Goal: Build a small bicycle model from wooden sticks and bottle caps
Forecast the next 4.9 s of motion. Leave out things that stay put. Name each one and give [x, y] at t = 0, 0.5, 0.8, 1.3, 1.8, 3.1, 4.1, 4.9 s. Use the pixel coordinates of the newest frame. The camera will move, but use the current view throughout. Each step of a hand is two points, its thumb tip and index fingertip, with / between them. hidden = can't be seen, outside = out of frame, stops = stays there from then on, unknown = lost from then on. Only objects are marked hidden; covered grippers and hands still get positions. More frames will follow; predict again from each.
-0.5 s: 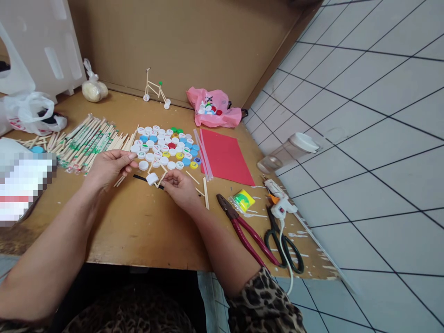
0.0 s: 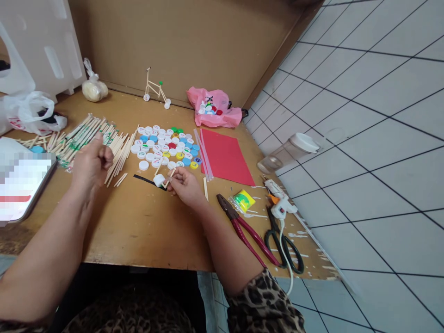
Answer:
left hand: [112, 128]/[102, 153] [153, 171]/[153, 160] [152, 168]/[151, 160] [152, 169]/[152, 160] [152, 171]/[154, 160] [157, 187]/[156, 181] [161, 190]/[159, 175] [160, 183]/[158, 174]

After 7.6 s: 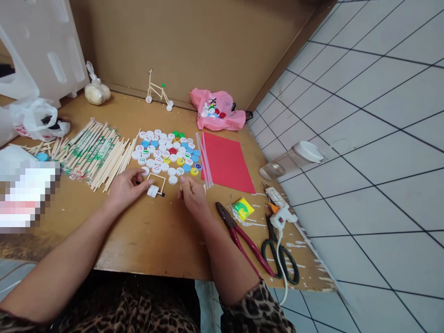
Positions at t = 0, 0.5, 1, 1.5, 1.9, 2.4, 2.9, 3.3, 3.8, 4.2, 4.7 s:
wooden stick frame with white bottle-cap wheel: [155, 185] [157, 182] [169, 186] [168, 186] [166, 187] [165, 186] [161, 181] [165, 182] [165, 187] stops
left hand: [153, 180]/[147, 174] [155, 191]/[155, 181] [162, 197]/[165, 186] [161, 199]/[164, 176] [160, 197]/[161, 176] [160, 196]/[160, 175] [158, 192]/[154, 171] [160, 193]/[158, 181] [158, 186]/[156, 189] [159, 186]/[156, 188] [159, 175]/[157, 179]
right hand: [177, 176]/[180, 191] [171, 180]/[170, 181] [170, 193]/[170, 168] [169, 197]/[171, 170] [167, 198]/[170, 175] [168, 197]/[170, 170] [169, 190]/[172, 168] [172, 182]/[178, 167] [171, 182]/[173, 176] [172, 180]/[177, 182] [168, 181]/[171, 178]

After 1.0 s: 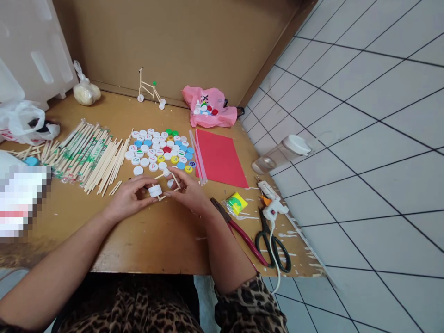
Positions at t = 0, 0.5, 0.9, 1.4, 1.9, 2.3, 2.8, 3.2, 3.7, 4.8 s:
left hand: [157, 196]/[159, 185] [156, 198]/[158, 175] [155, 196]/[155, 175] [155, 195]/[154, 174] [153, 191]/[148, 170] [155, 192]/[152, 181] [152, 185]/[150, 188] [153, 185]/[151, 187] [152, 175]/[151, 178] [150, 171]/[150, 181]
right hand: [165, 192]/[164, 167] [164, 195]/[165, 169] [163, 197]/[164, 174] [163, 195]/[165, 168] [163, 188]/[166, 167] [167, 180]/[171, 165] [165, 181]/[167, 175] [166, 179]/[171, 180] [162, 180]/[165, 177] [159, 181]/[162, 182]

